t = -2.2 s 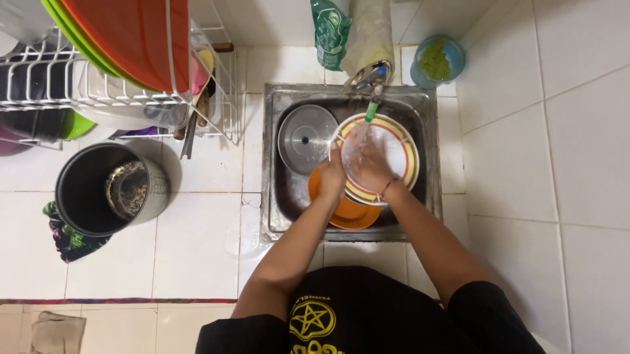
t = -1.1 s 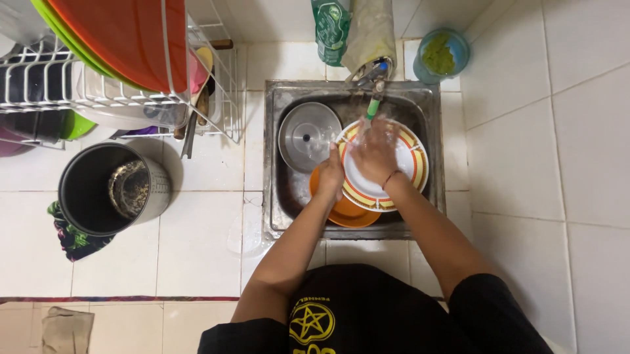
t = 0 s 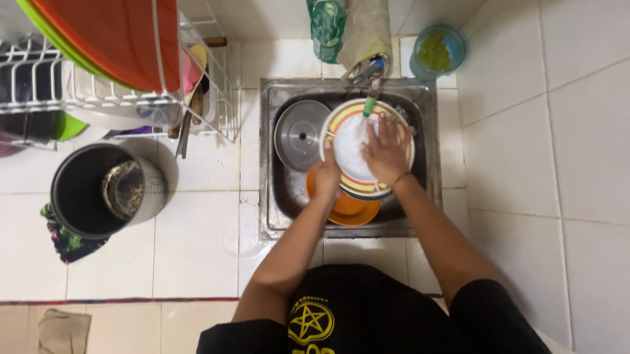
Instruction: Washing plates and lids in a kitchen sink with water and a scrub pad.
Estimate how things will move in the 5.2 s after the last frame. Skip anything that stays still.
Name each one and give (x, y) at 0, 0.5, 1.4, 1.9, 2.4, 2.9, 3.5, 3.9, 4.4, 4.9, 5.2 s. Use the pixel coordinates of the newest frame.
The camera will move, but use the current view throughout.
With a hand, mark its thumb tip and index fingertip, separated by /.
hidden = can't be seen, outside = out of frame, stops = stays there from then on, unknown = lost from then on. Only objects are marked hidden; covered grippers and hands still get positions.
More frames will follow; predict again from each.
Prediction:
white plate with yellow and red striped rim: (367, 148) (371, 152) (376, 154) (363, 151) (362, 151) (357, 162) (356, 154) (361, 150) (376, 149) (347, 160) (362, 158)
left hand: (327, 142)/(340, 162) (330, 145)/(343, 167) (332, 141)/(349, 150) (320, 129)/(332, 143) (377, 137)/(358, 110) (330, 121)/(336, 128) (315, 140)/(326, 159) (321, 136)/(333, 153) (334, 138)/(339, 145) (314, 160)/(313, 161) (328, 156)/(328, 156)
right hand: (360, 153)/(363, 128) (355, 151)/(363, 124) (348, 143)/(353, 121) (400, 137)/(406, 128) (400, 150)/(394, 149) (394, 147)/(386, 145) (358, 162)/(354, 137) (372, 159)/(368, 140) (405, 148)/(409, 134) (380, 157)/(379, 149) (395, 162)/(397, 154)

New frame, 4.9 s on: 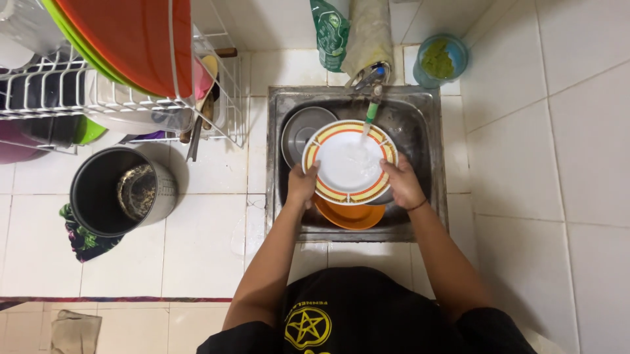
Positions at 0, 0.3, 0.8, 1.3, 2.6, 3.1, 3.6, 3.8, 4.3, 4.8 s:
white plate with yellow and red striped rim: (349, 162) (364, 159) (341, 154) (343, 169) (356, 172) (376, 200) (110, 100) (28, 32) (76, 14) (88, 55)
orange plastic plate: (349, 206) (349, 206) (349, 206) (349, 206) (349, 206) (349, 206) (349, 206) (349, 206) (349, 206) (332, 186)
left hand: (317, 162)/(316, 163) (331, 158)/(331, 158) (316, 154)/(314, 139) (331, 185)/(343, 172) (324, 219)/(349, 207) (224, 179)/(201, 144) (162, 114)/(103, 77) (165, 114)/(101, 77) (175, 113)/(108, 77) (200, 143)/(141, 113)
right hand: (382, 160)/(381, 152) (396, 164)/(398, 156) (372, 176)/(376, 166) (344, 178)/(345, 155) (389, 184)/(378, 174) (383, 221)/(408, 213) (48, 187)/(67, 129) outside (7, 9)/outside (316, 184)/(326, 180)

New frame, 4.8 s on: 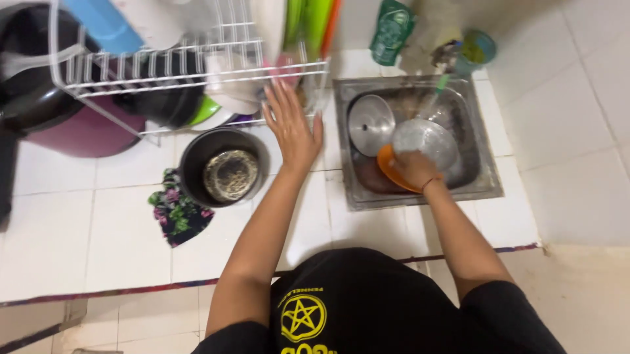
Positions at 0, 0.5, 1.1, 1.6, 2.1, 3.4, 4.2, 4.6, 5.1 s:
orange plastic plate: (398, 168) (398, 171) (402, 161) (409, 131) (395, 126) (417, 137) (408, 129) (426, 131) (414, 130)
left hand: (318, 116)/(285, 84) (378, 185)/(376, 170) (377, 181)/(374, 178) (375, 182)/(370, 179) (377, 182)/(370, 182) (421, 105)/(407, 113) (379, 111)/(388, 119) (425, 110)/(398, 99) (428, 104)/(415, 110)
right hand: (391, 163)/(397, 161) (414, 166)/(411, 156) (419, 154)/(414, 148) (451, 121)/(438, 119) (440, 112)/(425, 110) (450, 110)/(448, 110) (429, 139)/(423, 120) (461, 110)/(451, 112) (430, 130)/(415, 114)

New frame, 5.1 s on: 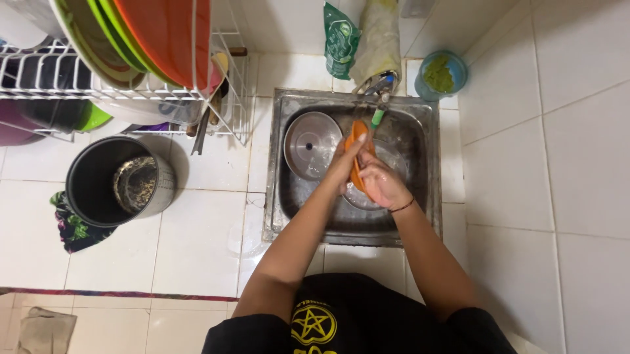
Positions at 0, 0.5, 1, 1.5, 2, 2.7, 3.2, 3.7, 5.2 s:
orange plastic plate: (360, 155) (369, 156) (375, 160) (370, 159) (369, 160) (359, 158) (368, 152) (364, 166) (365, 160)
left hand: (363, 137)/(358, 136) (331, 145)/(343, 144) (336, 147)/(346, 157) (333, 149)/(342, 155) (333, 152)/(343, 164) (324, 147)/(332, 145) (332, 139)/(340, 141) (337, 171)/(329, 157) (331, 149)/(340, 153)
right hand: (362, 167)/(352, 144) (370, 115)/(367, 124) (381, 153)/(375, 144) (360, 174)/(353, 159) (352, 181)/(344, 174) (383, 169)/(399, 154) (391, 169)/(393, 157) (391, 168)/(388, 162) (375, 156)/(371, 145)

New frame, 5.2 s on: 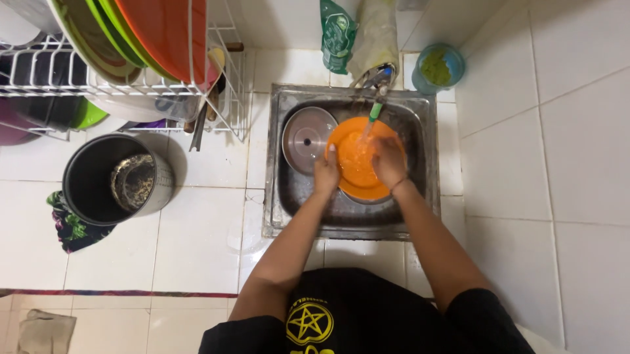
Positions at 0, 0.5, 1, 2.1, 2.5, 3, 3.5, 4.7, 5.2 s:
orange plastic plate: (365, 158) (369, 158) (354, 135) (350, 157) (381, 163) (367, 143) (367, 145) (362, 131) (373, 145)
left hand: (331, 147)/(340, 151) (335, 150)/(345, 153) (326, 138)/(330, 135) (318, 144)/(318, 127) (361, 161)/(351, 153) (333, 140)/(340, 132) (328, 136)/(335, 129) (366, 134)/(366, 124) (332, 140)/(343, 140)
right hand: (376, 153)/(371, 143) (355, 154)/(356, 133) (361, 181)/(357, 151) (370, 174)/(365, 169) (402, 168)/(402, 146) (355, 151)/(359, 124) (347, 162)/(345, 139) (374, 124)/(362, 121) (353, 146)/(350, 130)

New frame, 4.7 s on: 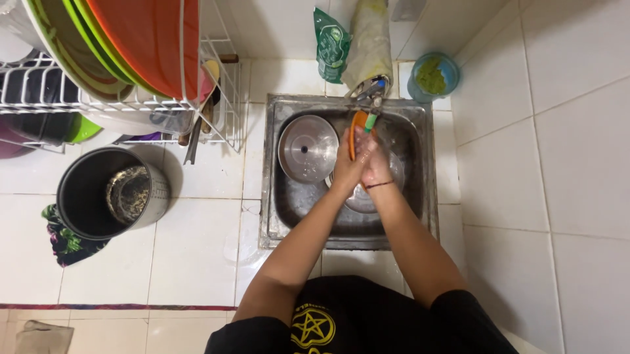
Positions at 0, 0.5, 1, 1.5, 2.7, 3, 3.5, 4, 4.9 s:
orange plastic plate: (358, 136) (370, 151) (373, 154) (366, 156) (362, 149) (357, 150) (364, 155) (338, 162) (362, 196)
left hand: (363, 140)/(362, 129) (328, 145)/(340, 145) (338, 146)/(348, 154) (332, 145)/(341, 144) (330, 146)/(338, 143) (323, 147)/(329, 147) (335, 150)/(339, 151) (316, 169)/(320, 141) (318, 203)/(337, 179)
right hand: (371, 129)/(359, 126) (350, 151)/(346, 135) (351, 166)/(346, 147) (358, 177)/(355, 171) (354, 165)/(352, 150) (379, 161)/(384, 151) (390, 167)/(391, 157) (370, 184)/(370, 180) (369, 197)/(378, 172)

